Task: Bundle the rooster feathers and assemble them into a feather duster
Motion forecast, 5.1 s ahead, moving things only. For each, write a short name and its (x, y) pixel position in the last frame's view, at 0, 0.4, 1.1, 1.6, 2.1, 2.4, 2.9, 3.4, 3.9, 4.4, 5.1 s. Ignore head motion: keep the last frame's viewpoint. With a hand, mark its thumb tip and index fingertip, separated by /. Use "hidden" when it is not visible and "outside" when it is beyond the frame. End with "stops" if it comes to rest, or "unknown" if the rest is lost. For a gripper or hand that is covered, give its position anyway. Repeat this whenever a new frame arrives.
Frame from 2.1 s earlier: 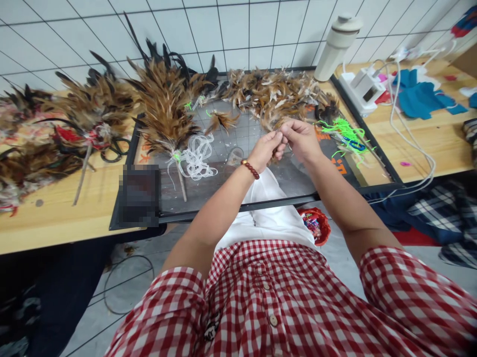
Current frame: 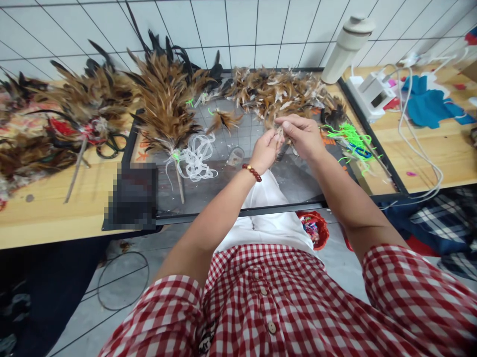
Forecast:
small bunch of brown feathers: (278, 139) (276, 141) (243, 134) (262, 137) (263, 130) (252, 131) (270, 139) (228, 121) (259, 140) (239, 131) (265, 133)
left hand: (284, 129)/(279, 139) (283, 128)/(281, 138) (238, 110)/(247, 124) (269, 116)/(266, 135) (264, 116)/(265, 133) (257, 117)/(258, 127) (276, 124)/(271, 138) (221, 105)/(235, 116) (253, 112)/(258, 125) (235, 115)/(244, 124) (266, 119)/(266, 131)
right hand: (283, 123)/(275, 124) (281, 128)/(276, 130) (273, 130)/(277, 131) (277, 123)/(275, 123) (277, 116)/(276, 121) (295, 105)/(294, 113) (273, 124)/(273, 127) (257, 164)/(253, 159) (275, 124)/(271, 127) (254, 150)/(254, 152) (261, 125)/(263, 135)

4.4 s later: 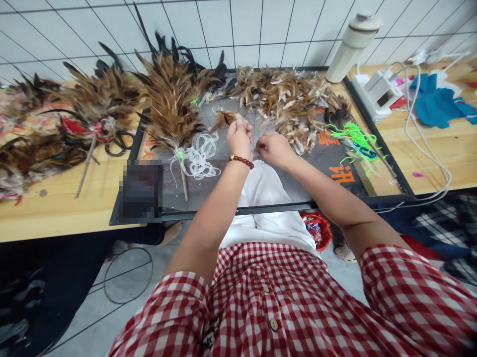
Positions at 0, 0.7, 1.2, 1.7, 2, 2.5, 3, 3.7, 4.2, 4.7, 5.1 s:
small bunch of brown feathers: (242, 130) (268, 132) (250, 133) (259, 132) (260, 130) (263, 133) (267, 133) (249, 130) (267, 133) (245, 131) (259, 138)
left hand: (238, 114)/(247, 123) (269, 118)/(270, 129) (251, 118)/(255, 128) (256, 120)/(260, 128) (259, 113)/(262, 122) (263, 113)/(263, 121) (272, 116)/(271, 122) (248, 107)/(251, 118) (271, 117)/(266, 131) (240, 112)/(245, 124) (256, 118)/(261, 123)
right hand: (257, 149)/(257, 151) (265, 124)/(266, 134) (288, 109)/(288, 111) (274, 117)/(279, 130) (267, 132)/(270, 138) (264, 126)/(269, 137) (263, 125)/(269, 141) (276, 128)/(273, 129) (270, 122)/(268, 126) (266, 122)/(261, 124) (271, 122)/(266, 127)

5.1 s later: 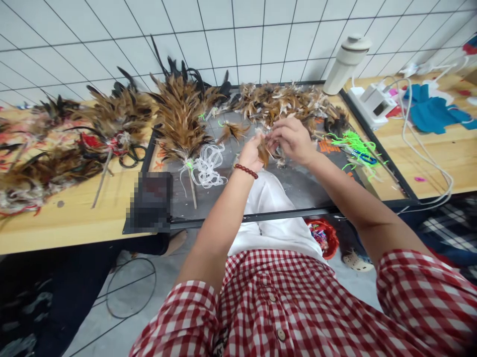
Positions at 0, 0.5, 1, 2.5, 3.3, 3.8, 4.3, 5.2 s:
small bunch of brown feathers: (263, 149) (267, 153) (268, 155) (253, 141) (271, 145) (273, 146) (258, 141) (269, 142)
left hand: (260, 130)/(264, 134) (262, 136)/(265, 140) (265, 134)/(268, 143) (253, 121)/(255, 136) (273, 139)/(273, 146) (274, 141)/(275, 149) (262, 126)/(263, 139) (273, 129)/(274, 141)
right hand: (274, 134)/(270, 138) (273, 152)/(270, 150) (275, 139)/(278, 146) (277, 148)/(284, 149) (285, 138)/(283, 141) (285, 137)/(284, 139) (286, 154)/(283, 153) (281, 160)/(281, 154)

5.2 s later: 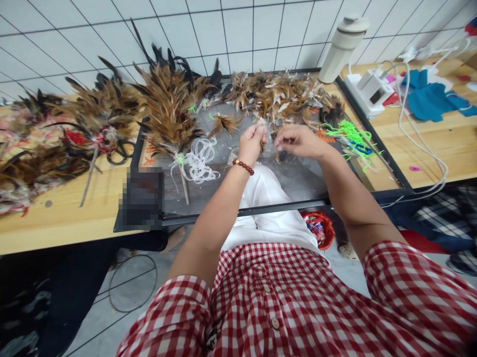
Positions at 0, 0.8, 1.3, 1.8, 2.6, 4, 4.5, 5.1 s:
small bunch of brown feathers: (262, 134) (265, 138) (271, 141) (274, 143) (274, 144) (265, 139) (251, 139) (252, 136)
left hand: (266, 119)/(267, 132) (268, 120)/(266, 134) (279, 127)/(274, 140) (284, 127)/(278, 141) (276, 124)/(274, 137) (266, 120)/(268, 129) (245, 117)/(249, 130) (248, 120)/(250, 132)
right hand: (274, 152)/(275, 146) (275, 135)/(278, 137) (271, 127)/(277, 130) (280, 133)/(270, 127) (282, 116)/(283, 125) (262, 135)/(271, 141) (286, 120)/(286, 121) (300, 109)/(296, 104)

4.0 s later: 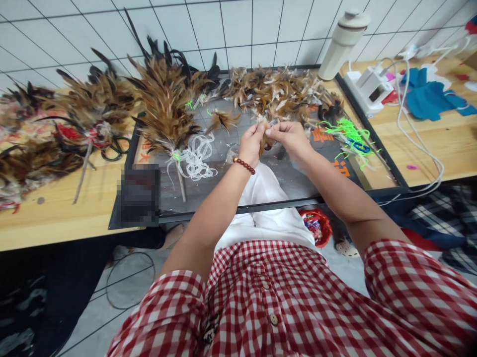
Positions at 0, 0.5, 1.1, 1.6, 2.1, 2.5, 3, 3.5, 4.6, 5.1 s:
small bunch of brown feathers: (263, 137) (249, 137) (250, 133) (256, 129) (259, 130) (249, 132) (261, 131) (275, 135) (276, 137) (261, 128)
left hand: (264, 117)/(266, 126) (243, 114)/(247, 127) (246, 117)/(248, 129) (258, 116)/(257, 130) (260, 115)/(258, 129) (246, 114)/(249, 128) (263, 114)/(263, 130) (278, 136)/(276, 146) (275, 142)/(276, 147) (264, 117)/(263, 131)
right hand: (260, 133)/(269, 139) (284, 118)/(285, 118) (299, 107)/(294, 102) (264, 127)/(266, 118) (273, 117)/(276, 121) (271, 127)/(275, 131) (264, 132)/(269, 133) (277, 121)/(278, 124) (280, 115)/(286, 122) (272, 124)/(282, 124)

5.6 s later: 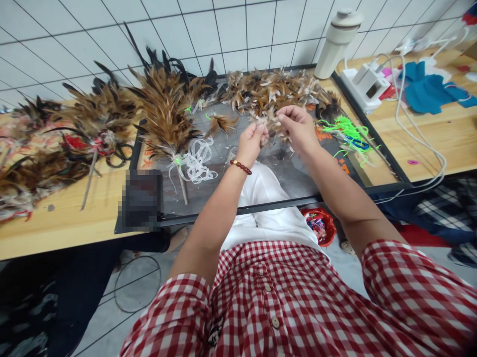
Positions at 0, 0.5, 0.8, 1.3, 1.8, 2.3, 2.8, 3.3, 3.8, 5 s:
small bunch of brown feathers: (262, 132) (239, 136) (241, 134) (244, 128) (251, 132) (265, 136) (258, 134) (247, 132) (255, 139) (233, 132)
left hand: (265, 116)/(263, 130) (235, 110)/(242, 126) (236, 112)/(242, 127) (248, 114)/(249, 128) (255, 118)/(256, 132) (272, 123)/(269, 139) (259, 113)/(260, 130) (245, 112)/(250, 127) (255, 114)/(258, 128) (227, 118)/(235, 125)
right hand: (271, 115)/(278, 120) (269, 146)/(272, 148) (260, 140)/(261, 139) (267, 129)/(266, 131) (270, 127)/(268, 131) (270, 123)/(267, 123) (267, 132)/(263, 128) (264, 139)/(270, 141) (258, 130)/(267, 135) (263, 138)/(258, 135)

